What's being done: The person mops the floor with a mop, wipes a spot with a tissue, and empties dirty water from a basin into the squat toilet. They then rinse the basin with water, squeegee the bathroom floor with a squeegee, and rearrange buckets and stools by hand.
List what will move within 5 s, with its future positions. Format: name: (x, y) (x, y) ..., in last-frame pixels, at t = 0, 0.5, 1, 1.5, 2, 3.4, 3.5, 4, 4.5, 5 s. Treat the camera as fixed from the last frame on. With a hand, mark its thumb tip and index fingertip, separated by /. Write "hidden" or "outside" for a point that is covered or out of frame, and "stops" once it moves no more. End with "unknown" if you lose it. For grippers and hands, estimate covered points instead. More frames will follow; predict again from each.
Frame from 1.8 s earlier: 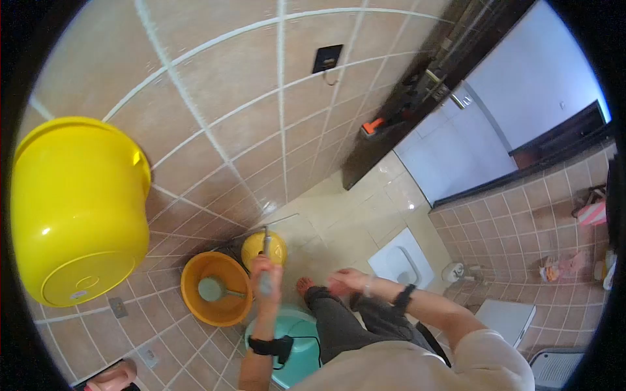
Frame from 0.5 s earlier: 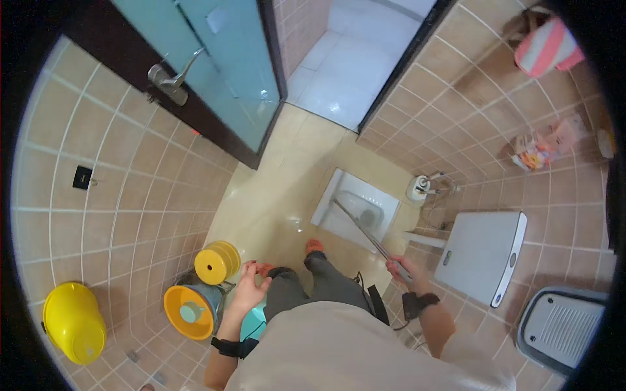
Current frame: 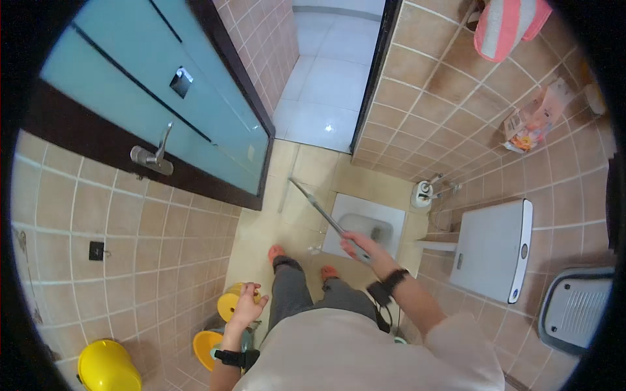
long-handled floor squeegee: (323, 212) (294, 175) (297, 172) (289, 160) (316, 177) (381, 241) (388, 262) (364, 337) (368, 299) (318, 264)
left hand: (266, 298)/(258, 287) (210, 241)/(208, 236) (210, 206)/(210, 201) (203, 220)/(204, 215) (203, 223)/(203, 217) (243, 211)/(242, 213) (248, 205)/(247, 207) (288, 169)/(286, 170) (314, 150)/(311, 150) (343, 111)/(340, 112)
right hand: (348, 237)/(348, 240) (314, 201)/(311, 206) (301, 197)/(296, 200) (277, 180)/(273, 183) (321, 210)/(326, 205) (378, 284)/(385, 275) (383, 308)/(390, 299) (327, 359)/(327, 360) (325, 304)/(327, 304) (271, 252)/(271, 254)

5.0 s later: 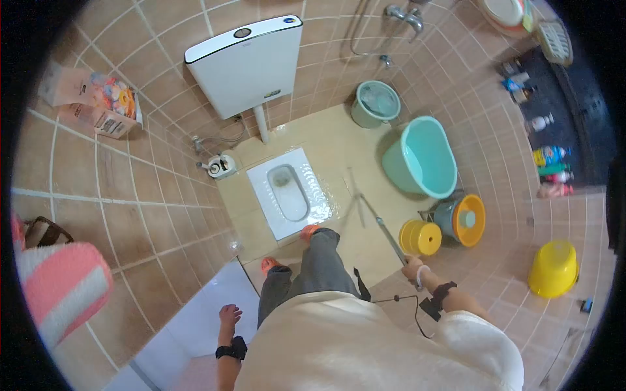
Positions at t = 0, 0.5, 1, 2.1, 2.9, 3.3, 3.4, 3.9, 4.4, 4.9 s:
long-handled floor squeegee: (382, 227) (336, 268) (277, 255) (270, 247) (385, 292) (363, 220) (349, 200) (379, 145) (334, 173) (378, 181)
left hand: (234, 306)/(235, 306) (211, 323)/(212, 323) (217, 315)/(218, 314) (219, 323)/(220, 322) (237, 288)/(237, 288) (251, 277)/(251, 277) (255, 280)/(255, 279) (257, 262)/(256, 264) (267, 273)/(266, 275) (261, 267)/(260, 269)
right hand: (405, 268)/(403, 265) (324, 300)/(326, 298) (289, 297)/(289, 288) (286, 280)/(287, 274) (371, 302)/(371, 303) (339, 239)/(342, 239) (335, 228)/(337, 229) (378, 172)/(378, 172) (339, 212)/(336, 209) (395, 217)/(393, 207)

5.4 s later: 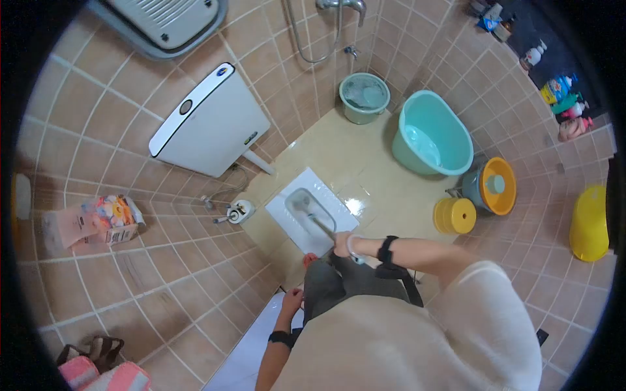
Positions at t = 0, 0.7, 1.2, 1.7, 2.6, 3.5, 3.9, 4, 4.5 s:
long-handled floor squeegee: (322, 227) (227, 225) (231, 212) (252, 205) (291, 192) stops
orange basin with green ladle: (498, 186) (498, 186) (498, 186) (498, 186) (496, 185) (446, 172) (421, 180) (410, 183) (406, 171)
blue plastic bucket: (472, 186) (472, 186) (472, 186) (472, 186) hidden (448, 154) (366, 146) (357, 146) (376, 158)
left hand: (301, 292)/(301, 293) (207, 228)/(206, 229) (210, 196)/(212, 198) (372, 205)/(368, 205) (430, 144)/(426, 145) (425, 179)/(424, 184) (346, 170)/(346, 170) (340, 169)/(341, 171) (395, 201)/(391, 206)
right hand: (340, 251)/(342, 248) (262, 222)/(271, 218) (442, 280)/(437, 283) (476, 245)/(466, 251) (484, 201)/(485, 202) (446, 208)/(443, 206) (416, 211)/(418, 208) (405, 212)/(408, 210) (446, 216)/(453, 223)

